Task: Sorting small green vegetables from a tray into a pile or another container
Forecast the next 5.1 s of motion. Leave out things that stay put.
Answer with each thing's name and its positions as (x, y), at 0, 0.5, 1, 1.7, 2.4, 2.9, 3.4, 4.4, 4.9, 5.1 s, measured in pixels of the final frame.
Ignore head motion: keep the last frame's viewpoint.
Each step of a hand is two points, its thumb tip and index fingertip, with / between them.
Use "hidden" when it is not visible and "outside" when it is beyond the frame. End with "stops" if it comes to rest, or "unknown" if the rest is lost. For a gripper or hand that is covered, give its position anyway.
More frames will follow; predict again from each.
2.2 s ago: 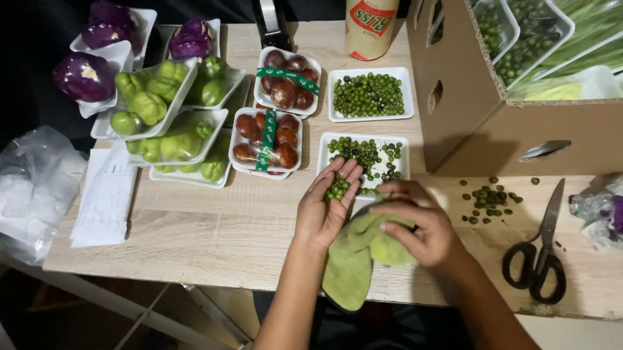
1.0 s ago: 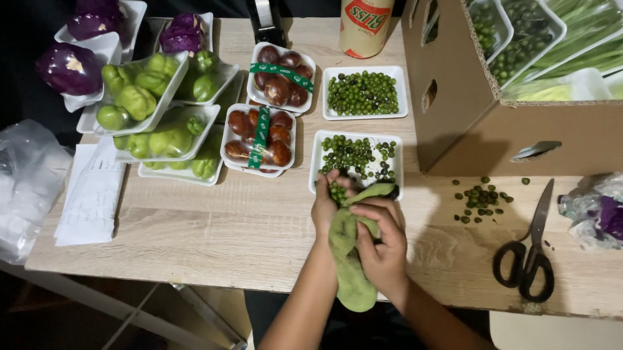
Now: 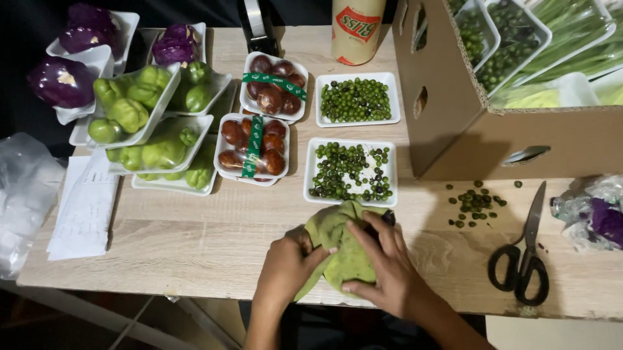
green cloth: (341, 245) (357, 244) (348, 251) (339, 245) (340, 246) (328, 245) (323, 247) (339, 241) (352, 249) (352, 249)
handful of small green berries: hidden hidden hidden (316, 76) (347, 81) hidden hidden hidden hidden hidden
left hand: (335, 250)/(304, 266) (325, 246)/(314, 253) (335, 227)/(335, 240) (310, 59)/(321, 56) (337, 51)/(357, 52) (350, 56)/(362, 74) (344, 99)/(347, 90) (316, 249)/(322, 234) (331, 175)/(335, 172) (334, 121)/(337, 110)
right hand: (342, 288)/(350, 222) (407, 255)/(391, 255) (354, 232)/(342, 222) (352, 229)/(344, 225) (351, 229)/(342, 225) (351, 229)/(340, 224) (336, 244)/(336, 223) (375, 262)/(366, 236) (401, 193)/(393, 184) (391, 195)/(391, 194)

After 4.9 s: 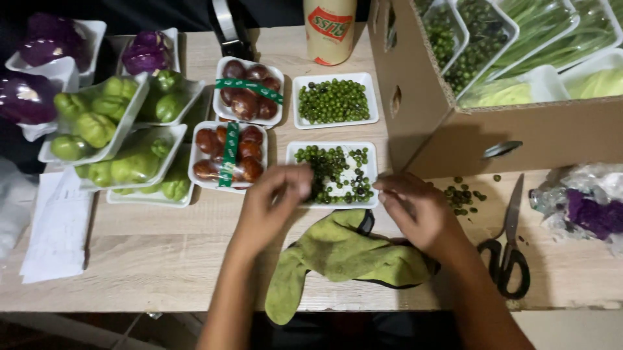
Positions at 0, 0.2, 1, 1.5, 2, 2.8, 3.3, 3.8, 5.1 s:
small bunch of green berries: hidden hidden hidden hidden hidden hidden (303, 143) (316, 150) (305, 151)
left hand: (307, 186)/(311, 182) (310, 128)/(313, 117) (313, 127)/(318, 121) (311, 128)/(317, 123) (319, 129)/(335, 123) (313, 133)/(313, 129) (293, 119)/(302, 127) (314, 129)/(327, 131) (306, 139)/(313, 133)
right hand: (381, 198)/(374, 189) (374, 199)/(374, 197) (357, 158)/(355, 149) (357, 159)/(357, 151) (347, 149)/(349, 148) (358, 156)/(351, 150) (353, 162)/(349, 155) (348, 151)/(348, 147) (364, 154)/(360, 145)

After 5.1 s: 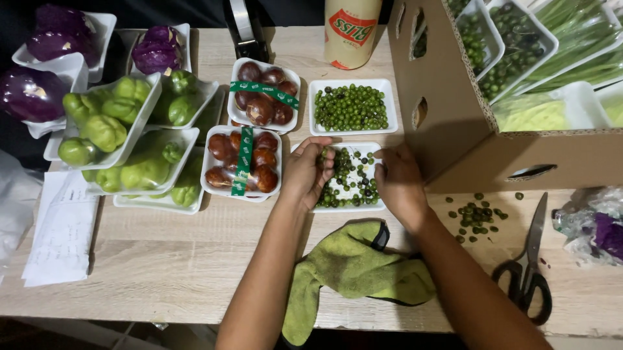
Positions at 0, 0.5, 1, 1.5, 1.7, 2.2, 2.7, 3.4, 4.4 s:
small bunch of green berries: (320, 160) (322, 161) (324, 161) (328, 162) (334, 163) (351, 170) (339, 165) (324, 160) (321, 157)
left hand: (322, 148)/(329, 142) (326, 150)/(331, 135) (325, 146)/(333, 136) (312, 129)/(338, 131) (309, 130)/(344, 132) (330, 136)/(366, 144) (322, 136)/(354, 137) (309, 133)/(333, 131) (306, 129)/(328, 128)
right hand: (380, 164)/(376, 155) (381, 162)/(372, 158) (368, 176)/(369, 161) (372, 170)/(370, 161) (374, 164)/(369, 155) (377, 155)/(376, 155) (385, 149)/(382, 145) (369, 172)/(369, 165) (356, 158)/(359, 155)

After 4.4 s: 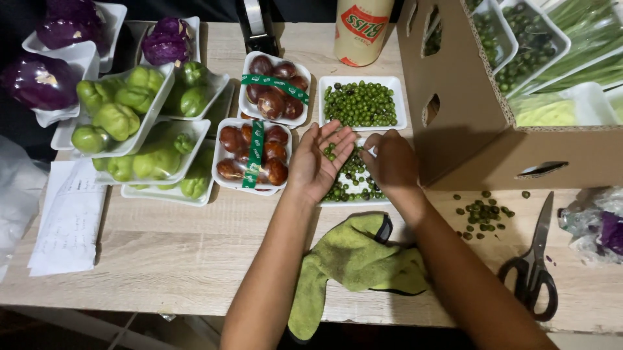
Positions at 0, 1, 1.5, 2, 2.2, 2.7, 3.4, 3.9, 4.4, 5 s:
small bunch of green berries: (330, 152) (335, 163) hidden hidden hidden hidden (329, 159) (321, 149) stops
left hand: (316, 124)/(338, 123) (346, 144)/(350, 140) (356, 149)/(355, 148) (341, 140)/(346, 139) (342, 138)/(348, 147) (353, 145)/(354, 149) (336, 141)/(340, 138) (325, 131)/(328, 126) (320, 131)/(327, 123) (325, 128)/(330, 126)
right hand: (364, 154)/(366, 151) (367, 149)/(369, 141) (360, 152)/(365, 140) (367, 147)/(362, 138) (366, 150)/(364, 136) (363, 152)/(358, 142) (368, 152)/(365, 144) (378, 145)/(371, 141) (374, 157)/(368, 152) (363, 167)/(361, 161)

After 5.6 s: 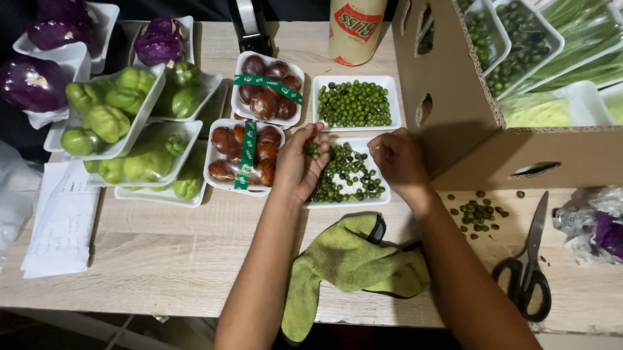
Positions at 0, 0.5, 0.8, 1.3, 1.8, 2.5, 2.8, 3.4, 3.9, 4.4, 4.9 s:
right hand: (373, 151)/(369, 148) (377, 176)/(371, 172) (374, 167)/(370, 162) (359, 176)/(356, 172) (358, 177)/(355, 171) (360, 178)/(358, 176) (356, 170)/(359, 164) (372, 163)/(366, 148) (363, 170)/(356, 167) (351, 180)/(350, 178) (351, 177)/(350, 172)

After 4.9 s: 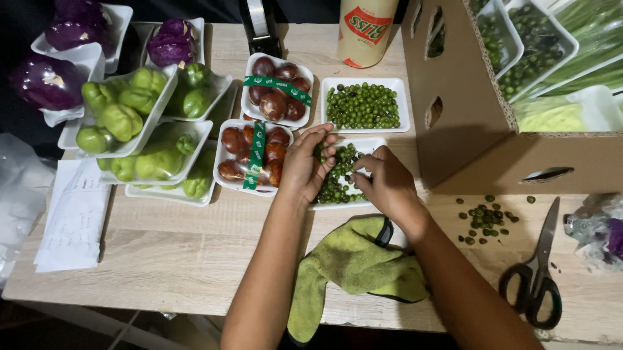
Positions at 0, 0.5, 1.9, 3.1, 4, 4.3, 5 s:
right hand: (359, 178)/(358, 173) (364, 176)/(359, 170) (367, 159)/(363, 153) (354, 181)/(351, 172) (368, 178)/(364, 172) (364, 184)/(361, 175) (362, 192)/(363, 192)

